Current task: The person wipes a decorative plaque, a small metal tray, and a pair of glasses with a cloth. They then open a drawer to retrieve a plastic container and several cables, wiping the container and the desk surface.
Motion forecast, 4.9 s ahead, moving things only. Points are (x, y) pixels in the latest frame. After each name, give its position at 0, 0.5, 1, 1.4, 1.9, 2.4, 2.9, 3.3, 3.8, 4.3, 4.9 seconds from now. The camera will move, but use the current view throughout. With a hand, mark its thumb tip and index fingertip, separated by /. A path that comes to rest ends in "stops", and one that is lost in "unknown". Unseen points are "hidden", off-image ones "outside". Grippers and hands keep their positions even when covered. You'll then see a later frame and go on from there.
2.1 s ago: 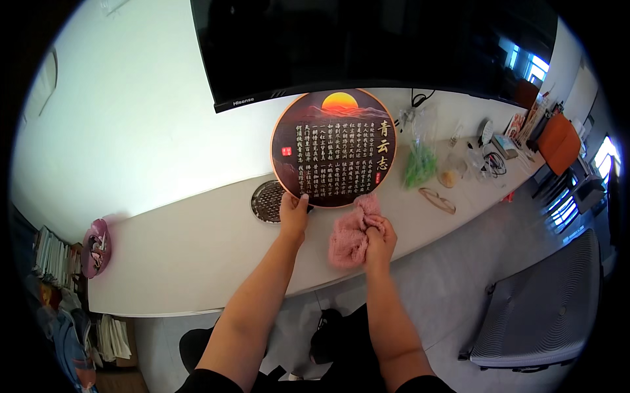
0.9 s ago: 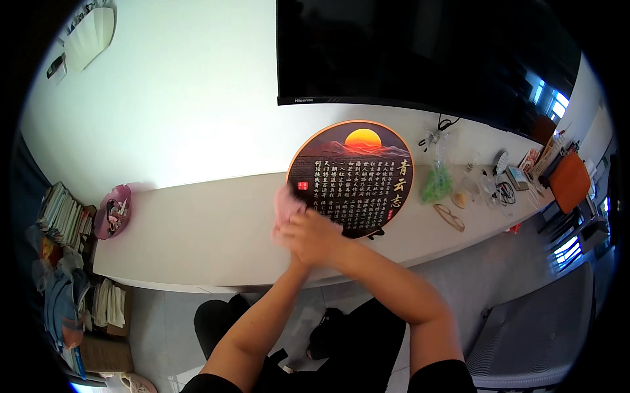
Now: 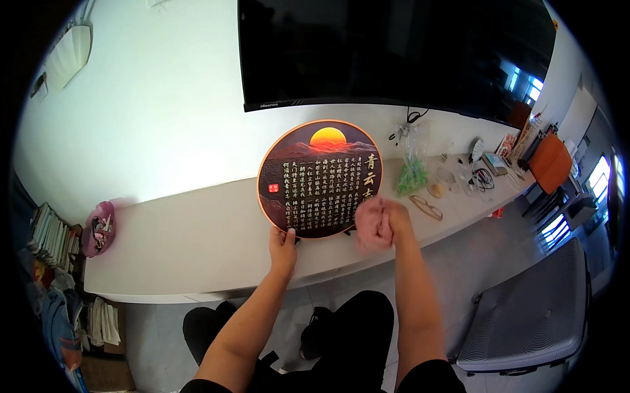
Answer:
round calligraphy plaque with stand: (320, 179) (322, 177) (332, 171) (307, 174) (309, 177) (314, 178) (316, 179) (313, 182) (202, 184) (194, 181) (188, 182)
pink cloth: (373, 224) (290, 205) (285, 181) (331, 180) (374, 179) (345, 251) (347, 246) (342, 257) (245, 256) (233, 256) (307, 240)
left hand: (292, 229)/(289, 221) (295, 228)/(292, 223) (291, 229)/(289, 223) (290, 229)/(287, 221) (286, 231)/(281, 219) (286, 230)/(282, 220) (291, 232)/(287, 225) (289, 237)/(282, 232) (189, 237)/(184, 231) (182, 236)/(175, 229) (267, 216)/(270, 224)
right hand: (385, 206)/(380, 202) (295, 227)/(284, 220) (283, 218)/(273, 208) (332, 193)/(326, 180) (386, 178)/(389, 165) (360, 242)/(360, 233) (367, 230)/(377, 216) (347, 233)/(350, 225) (247, 227)/(250, 220) (231, 269)/(232, 255) (305, 252)/(305, 234)

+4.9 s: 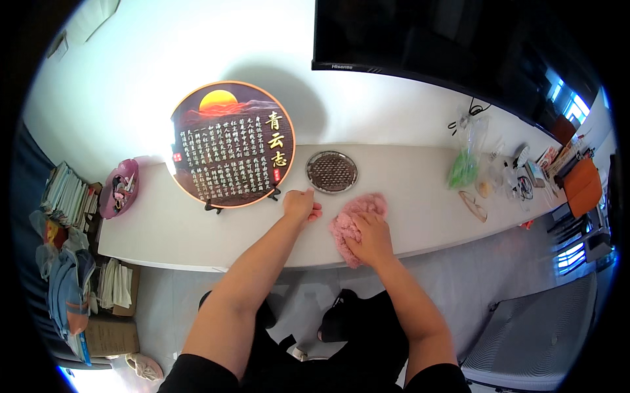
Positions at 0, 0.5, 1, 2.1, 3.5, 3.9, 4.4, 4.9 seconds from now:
pink cloth: (354, 222) (391, 183) (300, 188) (418, 165) (337, 153) (307, 177) (271, 215) (310, 253)
small round metal tray: (332, 172) (324, 197) (321, 218) (326, 198) (298, 235) (277, 244) (235, 256) (203, 244)
left hand: (312, 190)/(315, 199) (303, 209)/(301, 212) (295, 233)/(289, 229) (298, 215)/(290, 214) (268, 248)/(261, 245) (251, 260)/(244, 258) (220, 277)/(217, 277) (196, 265)/(194, 265)
right hand: (351, 235)/(353, 216) (390, 180)/(397, 166) (289, 175)/(286, 164) (419, 159)/(419, 155) (344, 160)/(339, 150) (314, 186)/(305, 174) (278, 223)/(273, 211) (319, 261)/(310, 245)

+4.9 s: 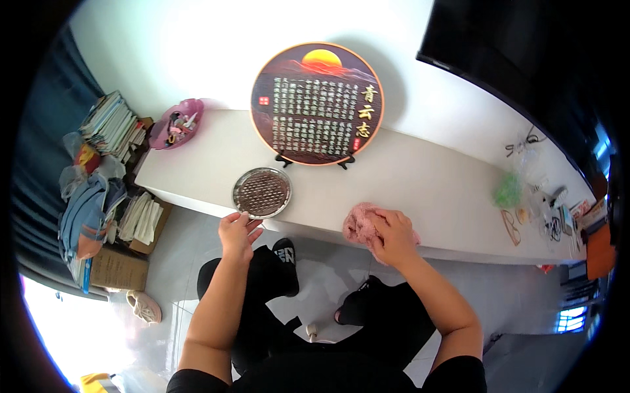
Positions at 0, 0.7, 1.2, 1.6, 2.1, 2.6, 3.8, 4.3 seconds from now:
pink cloth: (366, 226) (361, 208) (425, 215) (379, 229) (401, 251) (441, 233) (437, 200) (472, 226)
small round metal tray: (262, 193) (248, 151) stops
left hand: (246, 212)/(242, 212) (240, 168)/(233, 169) (306, 187)/(295, 180) (327, 194)/(317, 186) (392, 216)/(383, 204) (417, 212)/(410, 202) (416, 183)/(402, 176) (447, 207)/(437, 195)
right hand: (372, 237)/(369, 218) (293, 218)/(293, 197) (431, 215)/(440, 198) (376, 238)/(376, 225) (413, 251)/(405, 240) (451, 242)/(451, 229) (422, 211)/(418, 200) (504, 221)/(510, 215)

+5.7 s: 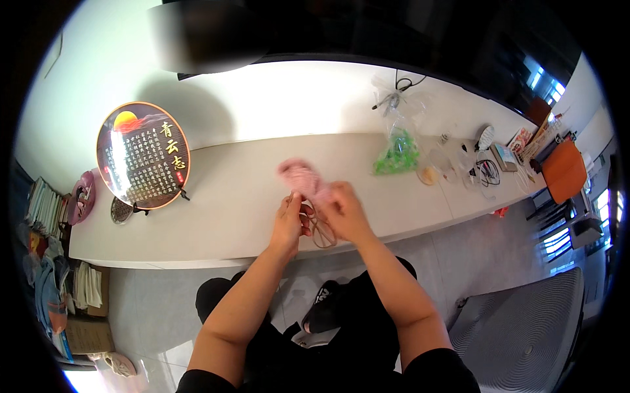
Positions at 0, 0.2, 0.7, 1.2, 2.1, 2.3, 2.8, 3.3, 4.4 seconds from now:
pink cloth: (305, 181) (314, 213) (318, 211) (346, 184) (295, 211) (332, 139) (311, 174) (318, 178) (318, 178)
tan-framed glasses: (319, 226) (294, 213) (276, 190) (278, 185) (239, 192) (242, 197) (241, 191) stops
white drawer full of clutter: hidden hidden hidden hidden hidden hidden hidden (211, 262) (211, 290)
left hand: (298, 196)/(306, 199) (264, 183)/(280, 189) (245, 186)/(260, 192) (255, 184)/(263, 187) (214, 193)/(222, 194) (222, 197)/(227, 196) (225, 202)/(219, 205) (196, 277)/(204, 279) (207, 298)/(220, 279)
right hand: (324, 201)/(324, 190) (326, 216)/(322, 207) (336, 214)/(331, 202) (357, 191)/(359, 180) (300, 216)/(297, 215) (333, 143)/(335, 139) (313, 184)/(309, 173) (264, 269)/(264, 269) (274, 307)/(273, 298)

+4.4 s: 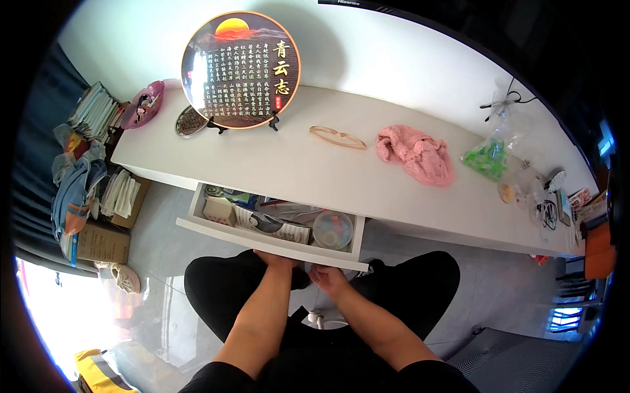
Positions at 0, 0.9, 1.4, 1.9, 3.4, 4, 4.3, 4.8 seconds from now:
tan-framed glasses: (338, 138) (338, 138) (338, 138) (338, 138) (338, 138) (359, 154) (416, 193) (341, 219)
white drawer full of clutter: (273, 231) (281, 206) stops
white drawer with packets and comb: (438, 237) (438, 237) (425, 238) (433, 246) (436, 261) stops
left hand: (253, 238)/(272, 223) (315, 213)/(325, 229) (344, 225)/(371, 227) (343, 242)/(369, 229) (360, 167)/(362, 167) (358, 165)/(357, 170) (408, 194)/(413, 194) (297, 220)/(303, 218)
right hand: (317, 268)/(319, 258) (388, 236)/(375, 238) (443, 243)/(430, 230) (443, 252)/(432, 240) (402, 254)/(398, 254) (384, 175)/(382, 169) (438, 215)/(438, 205) (365, 231)/(365, 226)

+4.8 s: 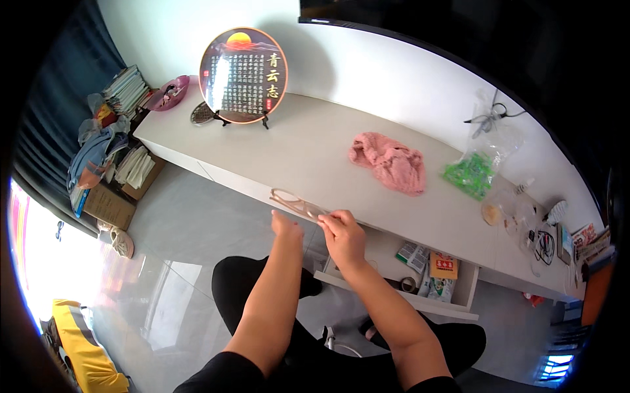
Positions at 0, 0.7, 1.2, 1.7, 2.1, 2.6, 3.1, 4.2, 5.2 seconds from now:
pink cloth: (388, 162) (388, 162) (388, 162) (388, 162) (388, 162) (388, 162) (388, 162) (495, 253) (448, 292)
tan-framed glasses: (299, 205) (271, 192) (250, 221) (271, 210) hidden hidden hidden hidden hidden
white drawer full of clutter: (251, 193) (247, 188) (249, 205) (242, 211) (245, 210) (264, 198) (280, 201) stops
left hand: (275, 212)/(283, 213) (260, 200)/(279, 196) (245, 220)/(258, 215) (241, 220)/(237, 219) (249, 222)/(243, 220) (278, 186)/(283, 187) (397, 210)/(371, 190) (389, 312)/(400, 299) (379, 329)/(380, 322)
right hand: (322, 222)/(322, 217) (294, 207)/(297, 203) (273, 232)/(275, 228) (285, 223)/(283, 219) (286, 229)/(278, 219) (322, 240)/(322, 228) (419, 251)/(424, 240) (494, 277)/(493, 268) (436, 317)/(436, 311)

